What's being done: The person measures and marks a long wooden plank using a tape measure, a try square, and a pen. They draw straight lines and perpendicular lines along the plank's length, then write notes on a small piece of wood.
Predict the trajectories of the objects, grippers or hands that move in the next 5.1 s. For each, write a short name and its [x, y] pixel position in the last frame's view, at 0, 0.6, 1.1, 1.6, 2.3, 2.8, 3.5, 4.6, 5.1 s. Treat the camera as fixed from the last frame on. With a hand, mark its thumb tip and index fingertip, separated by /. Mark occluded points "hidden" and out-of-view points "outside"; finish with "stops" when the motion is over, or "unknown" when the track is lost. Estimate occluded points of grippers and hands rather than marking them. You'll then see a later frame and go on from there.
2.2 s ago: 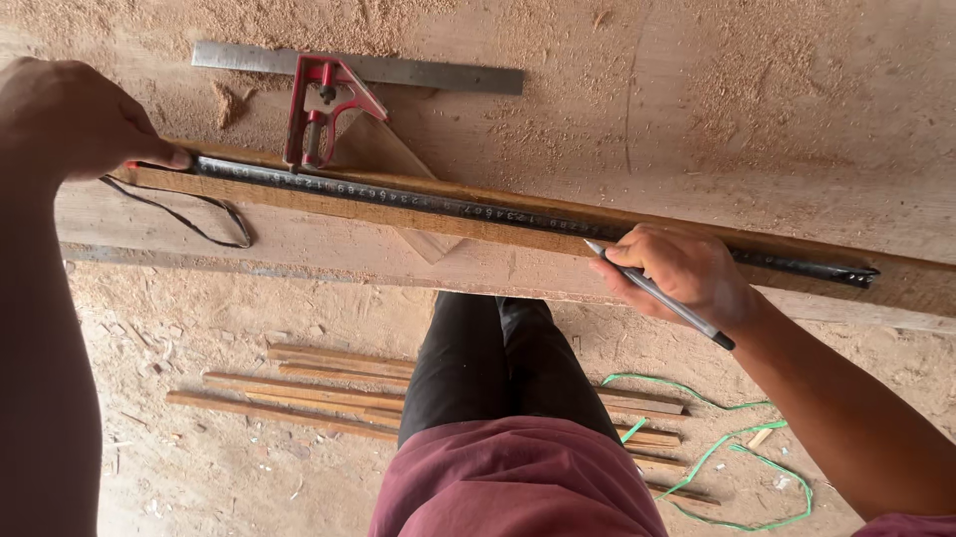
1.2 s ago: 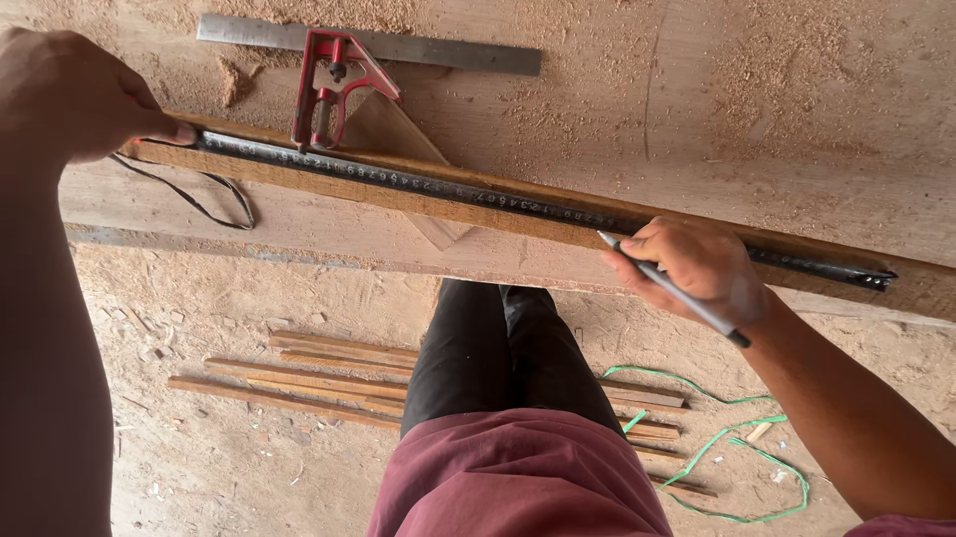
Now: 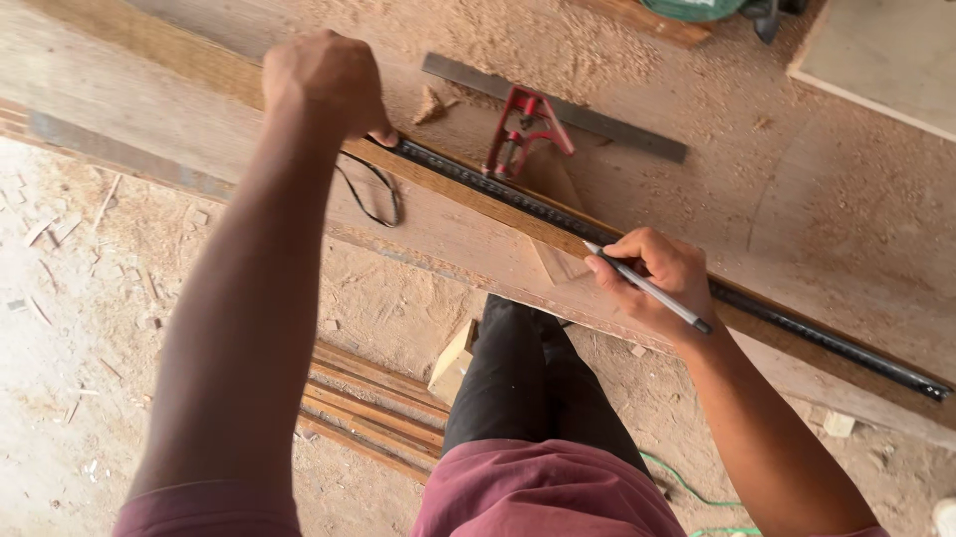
orange tape measure with black blade: [406, 148] [414, 151] [422, 156] [420, 157] [422, 158] [421, 159] [414, 146] [438, 337] [460, 335]
gray pen with black tip: [647, 286] [537, 245] [537, 241] [530, 244] [536, 242] [536, 243] [649, 315] hidden [637, 497]
left hand: [398, 142]/[338, 117] [393, 126]/[349, 107] [372, 97]/[364, 113] [381, 122]/[361, 117] [385, 119]/[362, 114] [378, 115]/[362, 112] [392, 139]/[364, 124] [441, 334]/[471, 316] [470, 336]/[478, 327]
right hand: [590, 261]/[614, 256] [492, 223]/[507, 214] [491, 216]/[513, 212] [488, 219]/[507, 211] [493, 216]/[513, 214] [493, 218]/[514, 216] [606, 299]/[640, 268] [549, 402]/[555, 398] [612, 453]/[651, 429]

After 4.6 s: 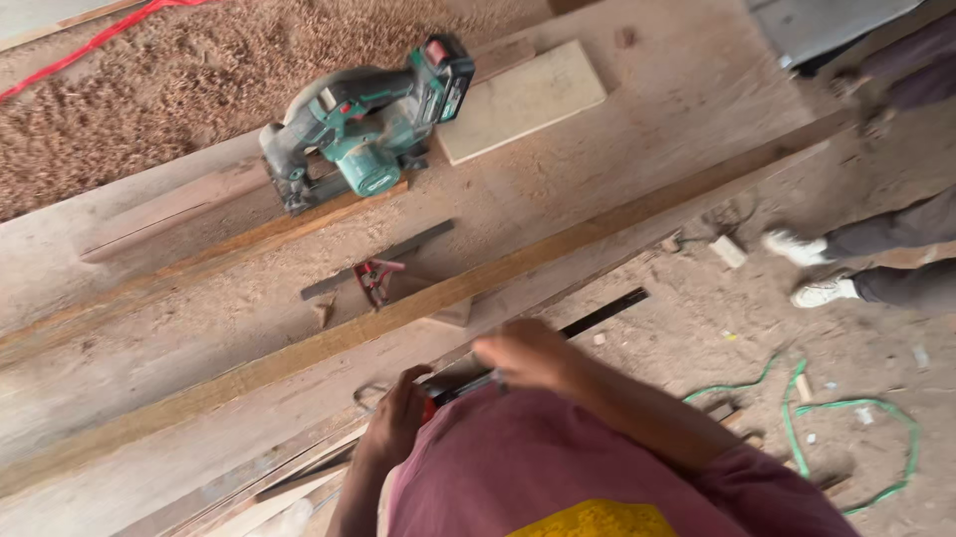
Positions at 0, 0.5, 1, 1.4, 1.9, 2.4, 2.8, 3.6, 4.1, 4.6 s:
orange tape measure with black blade: [429, 403] [446, 401] [435, 319] [509, 207] [514, 198] stops
red combination square with steel ruler: [376, 270] [376, 270] [376, 270] [376, 270] [375, 266] [321, 304] [352, 418] [513, 253] [597, 238] [588, 241]
gray pen with black tip: hidden [547, 344] [597, 234] [604, 231] [639, 230] [774, 169] [660, 207] [689, 156] [622, 252] [616, 251]
long narrow wooden plank: [411, 309] [411, 309] [411, 309] [411, 309] [411, 309] [411, 309] [460, 301] [489, 251] [541, 222] [521, 232]
left hand: [420, 388]/[428, 368] [443, 386]/[447, 383] [456, 310]/[433, 305] [527, 185]/[490, 195] [417, 261]/[384, 252] [335, 278]/[325, 288] [378, 381]/[359, 384] [518, 268]/[506, 245] [599, 242]/[599, 207] [582, 248]/[587, 209]
right hand: [495, 362]/[495, 356] [516, 337]/[521, 315] [581, 255]/[582, 218] [590, 246]/[590, 211] [622, 242]/[620, 211] [758, 152]/[771, 141] [647, 223]/[643, 189] [676, 167]/[678, 136] [605, 246]/[602, 253] [597, 238]/[588, 246]

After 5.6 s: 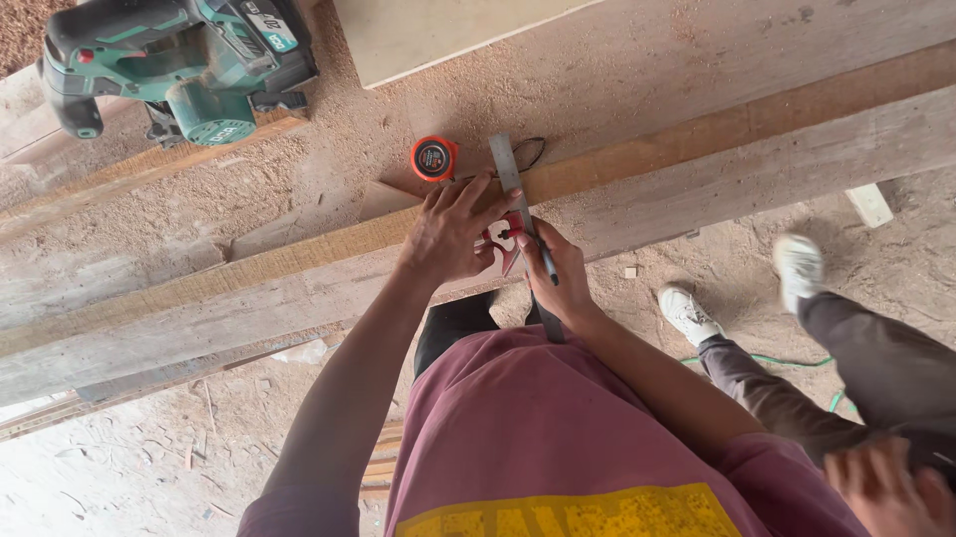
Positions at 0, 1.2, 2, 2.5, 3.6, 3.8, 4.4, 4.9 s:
red combination square with steel ruler: [518, 234] [525, 226] [525, 225] [525, 225] [525, 225] [525, 225] [491, 239] [245, 314]
gray pen with black tip: [545, 257] [617, 249] [587, 160] [584, 168] [577, 154] [579, 155] [589, 160] [535, 188]
long narrow wooden plank: [403, 227] [403, 227] [403, 227] [403, 227] [403, 227] [403, 227] [403, 227] [377, 235]
left hand: [485, 251]/[522, 194] [495, 245]/[525, 188] [496, 248]/[523, 189] [496, 250]/[520, 196] [499, 251]/[524, 189] [499, 250]/[523, 189] [464, 255]/[467, 222] [262, 328]/[225, 326]
right hand: [521, 236]/[520, 225] [575, 201]/[581, 177] [538, 159]/[554, 168] [539, 162]/[552, 172] [539, 155]/[544, 162] [539, 169]/[556, 179] [551, 139]/[542, 143] [522, 204]/[513, 162]

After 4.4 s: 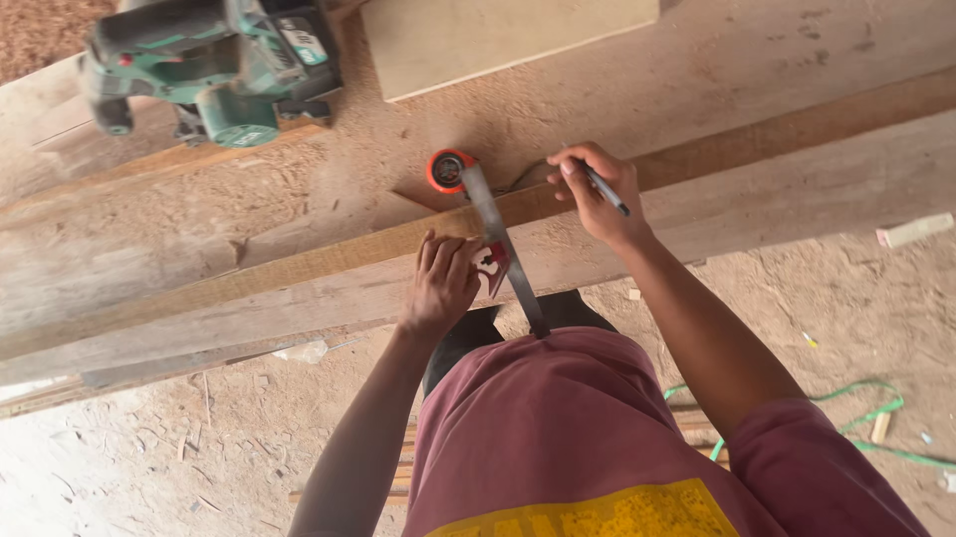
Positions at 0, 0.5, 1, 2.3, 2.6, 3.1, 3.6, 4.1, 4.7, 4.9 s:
red combination square with steel ruler: [499, 255] [253, 312] [342, 288] [500, 242] [504, 238] [512, 244] stops
gray pen with black tip: [600, 185] [545, 208] [731, 174] [539, 233] [511, 241] [525, 221] [551, 216] stops
long narrow wooden plank: [433, 234] [388, 244] [418, 236] [405, 233] stops
left hand: [472, 269]/[477, 237] [268, 327]/[232, 322] [341, 297]/[308, 281] [479, 253]/[477, 216] [480, 242]/[482, 215] [494, 257]/[498, 225] [483, 258]/[509, 218] stops
right hand: [564, 163]/[556, 166] [532, 223]/[525, 182] [710, 182]/[719, 137] [537, 228]/[545, 206] [509, 237]/[511, 216] [510, 232]/[512, 194] [529, 203]/[536, 190] [530, 196]/[538, 188] [525, 196]/[534, 184] [526, 203]/[537, 186]

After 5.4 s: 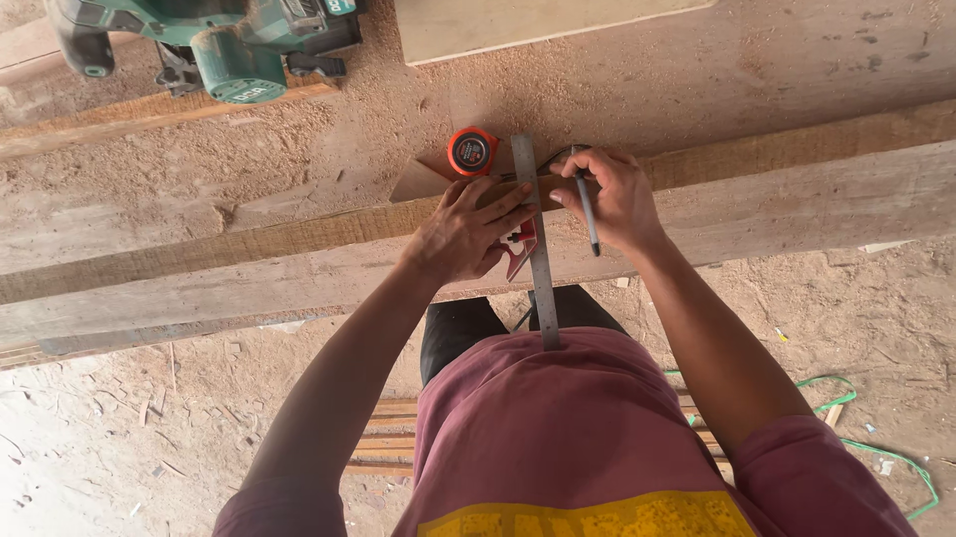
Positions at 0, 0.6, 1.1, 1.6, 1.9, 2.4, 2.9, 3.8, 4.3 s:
red combination square with steel ruler: [530, 237] [532, 236] [532, 235] [532, 236] [530, 235] [531, 237] [520, 237] [260, 361] [295, 353]
gray pen with black tip: [586, 206] [603, 186] [598, 188] [596, 229] [595, 174] [581, 242] [633, 259] [582, 263] [587, 202]
long narrow wooden plank: [427, 215] [427, 215] [427, 215] [427, 215] [427, 215] [427, 215] [427, 215] [505, 201] [494, 200]
left hand: [502, 252]/[537, 206] [499, 249]/[535, 206] [499, 252]/[537, 208] [498, 252]/[537, 209] [498, 254]/[537, 210] [500, 253]/[537, 209] [488, 245]/[498, 213] [272, 349]/[237, 348] [294, 353]/[272, 347]
right hand: [556, 192]/[570, 177] [556, 176]/[566, 186] [553, 178]/[565, 186] [554, 219]/[569, 220] [554, 183]/[563, 188] [546, 217]/[560, 221] [591, 249]/[611, 228] [565, 265]/[563, 249] [555, 215]/[569, 180]

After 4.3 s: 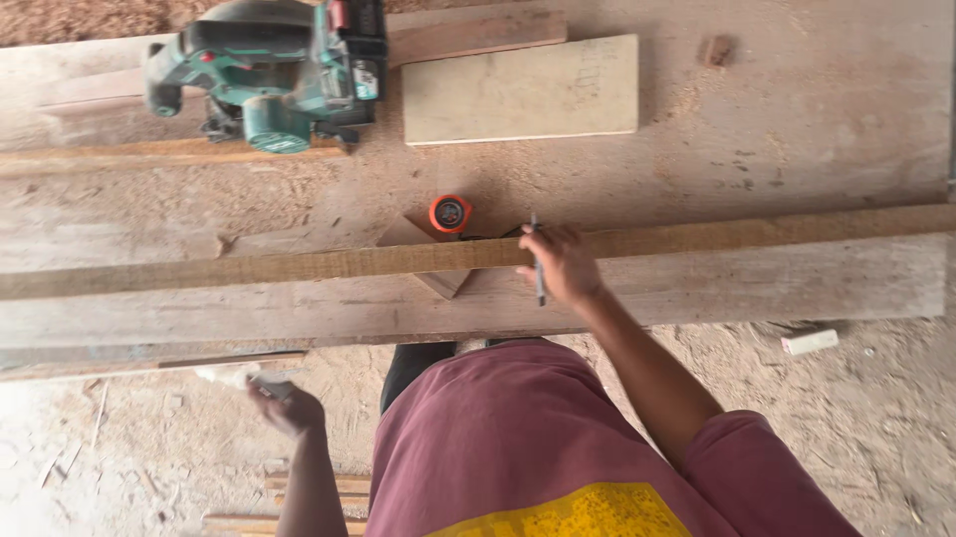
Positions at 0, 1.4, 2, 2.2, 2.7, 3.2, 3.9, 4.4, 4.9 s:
orange tape measure with black blade: [450, 213] [463, 194] [465, 291] [420, 328] [392, 360] [316, 313] [236, 319] [266, 304] [259, 285]
red combination square with steel ruler: [257, 383] [354, 202] [347, 191] [344, 199] stops
gray pen with black tip: [538, 261] [465, 198] [494, 309] [457, 337] [435, 363] [661, 377] [691, 346] [671, 327] [619, 305]
long narrow wooden plank: [463, 255] [414, 259] stops
left hand: [260, 374]/[239, 369] [348, 216]/[317, 189] [356, 213]/[322, 185] [402, 303]/[433, 272] [395, 374]/[393, 329] [310, 310]/[315, 309] [242, 307]/[260, 305] [262, 306]/[265, 302] [255, 281]/[251, 284]
right hand: [512, 269]/[524, 242] [439, 209]/[450, 171] [448, 309]/[474, 281] [416, 311]/[436, 303] [392, 359]/[419, 353] [624, 328]/[652, 336] [663, 307]/[682, 318] [648, 290]/[665, 300] [613, 267]/[625, 279]

